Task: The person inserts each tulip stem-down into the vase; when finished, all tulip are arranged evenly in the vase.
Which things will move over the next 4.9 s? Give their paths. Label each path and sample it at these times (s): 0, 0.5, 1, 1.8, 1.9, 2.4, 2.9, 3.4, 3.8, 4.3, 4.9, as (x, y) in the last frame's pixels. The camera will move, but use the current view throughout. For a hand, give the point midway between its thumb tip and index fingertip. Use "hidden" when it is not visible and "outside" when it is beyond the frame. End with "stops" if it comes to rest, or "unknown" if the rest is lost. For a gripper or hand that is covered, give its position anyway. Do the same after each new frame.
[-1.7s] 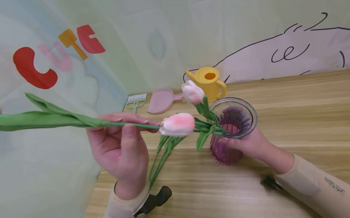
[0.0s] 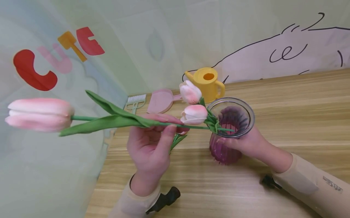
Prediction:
pink tulip with green stem: (115, 121) (122, 123) (139, 129) (145, 129) (148, 129) (157, 128) (164, 131) (173, 137) (172, 134) (199, 128) (205, 128)
left hand: (165, 122) (169, 123) (181, 126) (186, 126) (186, 127) (193, 127) (196, 127) (202, 131) (204, 130) (190, 128) (197, 132)

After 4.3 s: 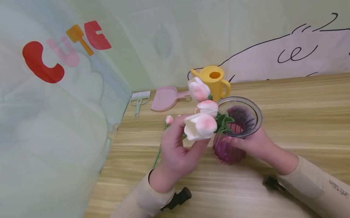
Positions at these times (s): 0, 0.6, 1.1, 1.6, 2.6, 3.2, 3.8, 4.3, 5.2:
pink tulip with green stem: (207, 126) (213, 126) (224, 123) stops
pink tulip with splayed petal: hidden hidden (171, 142) (171, 142) (171, 142) (171, 142) (171, 142) (171, 142) (165, 146)
left hand: (198, 126) (204, 129) (212, 129) (208, 128) (175, 142) (161, 148) (160, 154) (160, 154) (160, 157)

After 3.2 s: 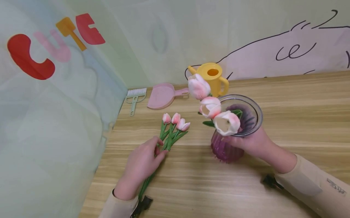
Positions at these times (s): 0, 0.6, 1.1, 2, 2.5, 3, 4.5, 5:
pink tulip with splayed petal: (170, 144) (170, 144) (170, 144) (164, 148) (163, 146) (165, 144) (164, 138) (151, 138)
left hand: (159, 148) (157, 153) (157, 154) (157, 157) (155, 157) (157, 154) (161, 149) (154, 145)

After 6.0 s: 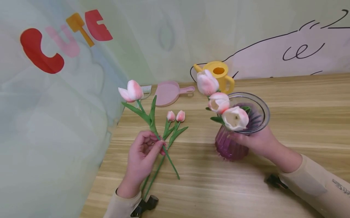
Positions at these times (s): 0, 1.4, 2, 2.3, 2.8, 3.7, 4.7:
pink tulip with splayed petal: (153, 127) (144, 123) (140, 118) (141, 117) (142, 110) (143, 103) (130, 91)
left hand: (154, 140) (152, 136) (152, 132) (153, 131) (154, 125) (156, 121) (153, 111)

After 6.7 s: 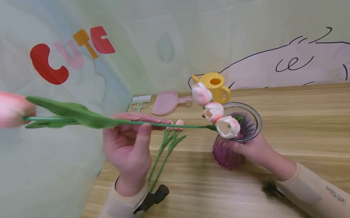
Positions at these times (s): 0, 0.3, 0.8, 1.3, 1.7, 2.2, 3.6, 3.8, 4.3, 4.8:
pink tulip with splayed petal: (96, 120) (104, 122) (115, 126) (114, 132) (133, 121) (154, 108) (177, 112) (177, 116) stops
left hand: (138, 118) (144, 120) (153, 120) (160, 121) (174, 120) (187, 115) (206, 121) (207, 122) (200, 120) (196, 119)

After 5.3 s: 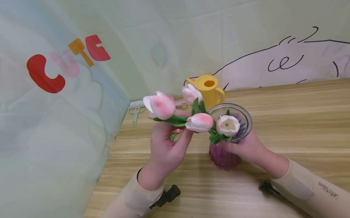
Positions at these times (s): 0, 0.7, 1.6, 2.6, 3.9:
pink tulip with splayed petal: (174, 117) (185, 115) (190, 115) (193, 114) (191, 111)
left hand: (187, 121) (197, 126) (201, 128) (203, 130) (180, 133)

